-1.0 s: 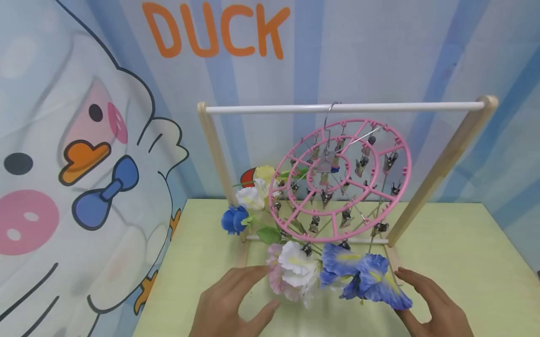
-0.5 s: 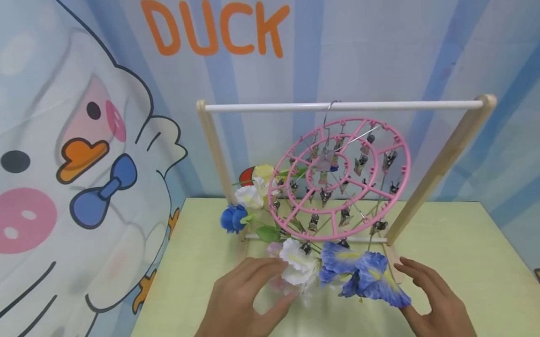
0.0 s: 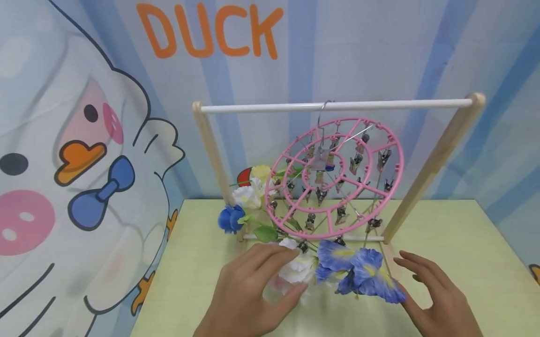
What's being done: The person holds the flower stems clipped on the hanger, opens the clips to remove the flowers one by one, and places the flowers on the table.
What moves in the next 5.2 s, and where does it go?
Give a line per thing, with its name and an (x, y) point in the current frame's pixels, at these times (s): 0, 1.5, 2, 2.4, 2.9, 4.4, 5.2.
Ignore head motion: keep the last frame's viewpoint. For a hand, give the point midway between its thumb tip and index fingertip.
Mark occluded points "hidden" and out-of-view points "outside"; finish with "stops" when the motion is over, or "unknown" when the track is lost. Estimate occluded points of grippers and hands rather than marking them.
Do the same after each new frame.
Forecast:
blue iris flower: (361, 270) (361, 270) (361, 270) (361, 270) (372, 271) (371, 292) (368, 293)
metal clip: (374, 224) (374, 224) (374, 224) (374, 224) (374, 224) (361, 228) (359, 230)
left hand: (300, 263) (349, 253) (359, 256) (365, 259) (364, 260) (350, 244) (343, 250)
right hand: (385, 267) (381, 239) (373, 227) (370, 226) (366, 225) (354, 227) (351, 229)

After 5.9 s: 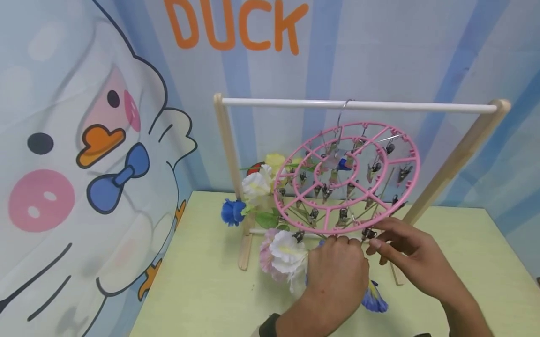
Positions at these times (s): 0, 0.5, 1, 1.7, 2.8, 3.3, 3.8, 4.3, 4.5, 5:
blue iris flower: (373, 296) (373, 296) (367, 300) (363, 308) (357, 325) (311, 275) (306, 290) (313, 288) (317, 288) (320, 286)
left hand: (349, 253) (348, 253) (345, 253) (346, 259) (343, 272) (344, 284) (340, 300) (340, 310) (340, 313) (335, 312)
right hand: (363, 230) (360, 226) (356, 227) (357, 225) (361, 232) (353, 251) (349, 275) (351, 292) (349, 299) (345, 305)

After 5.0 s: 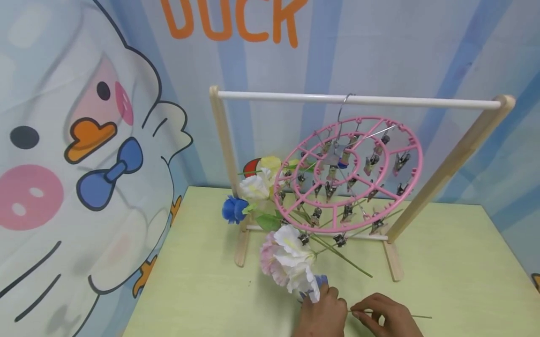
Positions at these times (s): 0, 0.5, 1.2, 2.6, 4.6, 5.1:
blue iris flower: (320, 283) (324, 277) (335, 287) (411, 272) hidden hidden
left hand: (335, 308) (329, 293) (321, 279) (281, 273) (262, 276) (262, 276)
right hand: (346, 301) (349, 298) (360, 296) (423, 300) unknown

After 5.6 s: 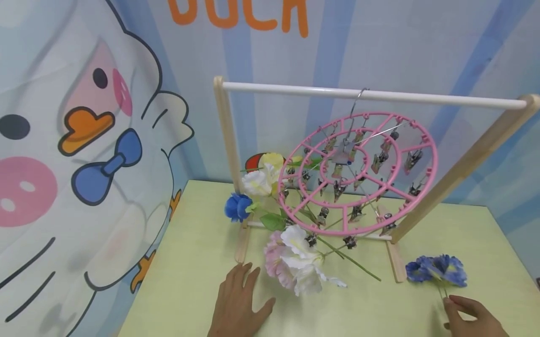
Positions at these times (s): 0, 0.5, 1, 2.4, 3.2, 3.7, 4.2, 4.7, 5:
left hand: (265, 275) (267, 272) (270, 270) (274, 262) (283, 254) (290, 252) (301, 251) (316, 251) (327, 250)
right hand: (436, 291) (412, 273) (392, 268) (367, 259) (360, 254) (359, 251) (360, 248) (357, 243) (354, 241)

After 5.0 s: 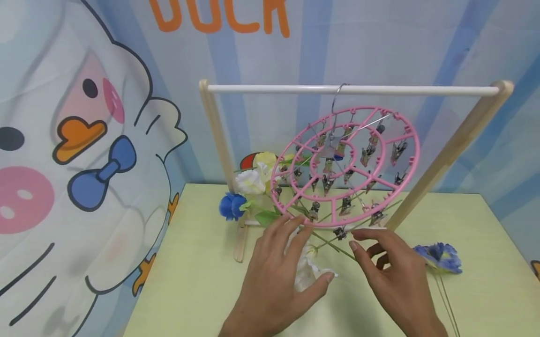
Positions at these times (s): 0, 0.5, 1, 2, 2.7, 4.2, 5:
white iris flower: (308, 267) (308, 267) (308, 267) (284, 230) (278, 229) stops
metal clip: (340, 233) (340, 233) (340, 233) (338, 235) (333, 237) (330, 238) (332, 234)
left hand: (318, 243) (329, 246) (333, 246) (322, 241) (317, 237) (311, 243) (312, 247)
right hand: (345, 233) (341, 232) (338, 228) (328, 231) (323, 232) (321, 234) (324, 231)

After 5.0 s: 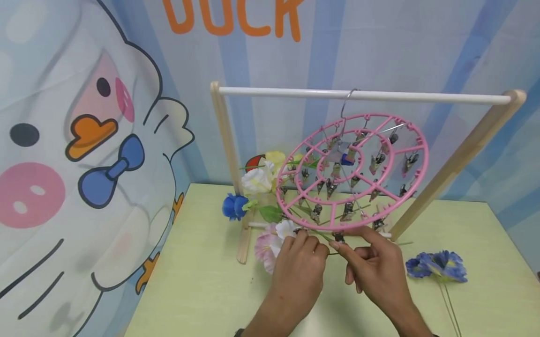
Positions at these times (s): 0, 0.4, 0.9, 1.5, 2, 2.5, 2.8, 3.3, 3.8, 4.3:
white iris flower: (285, 230) (285, 232) (284, 235) (286, 243) (292, 250) (295, 260) (298, 263) (300, 264) (312, 260) (329, 261)
left hand: (316, 250) (315, 252) (313, 255) (313, 263) (315, 272) (321, 282) (323, 286) (324, 291) (329, 289) (334, 285)
right hand: (330, 235) (327, 234) (325, 235) (327, 251) (328, 264) (328, 275) (329, 280) (331, 288) (338, 289) (347, 285)

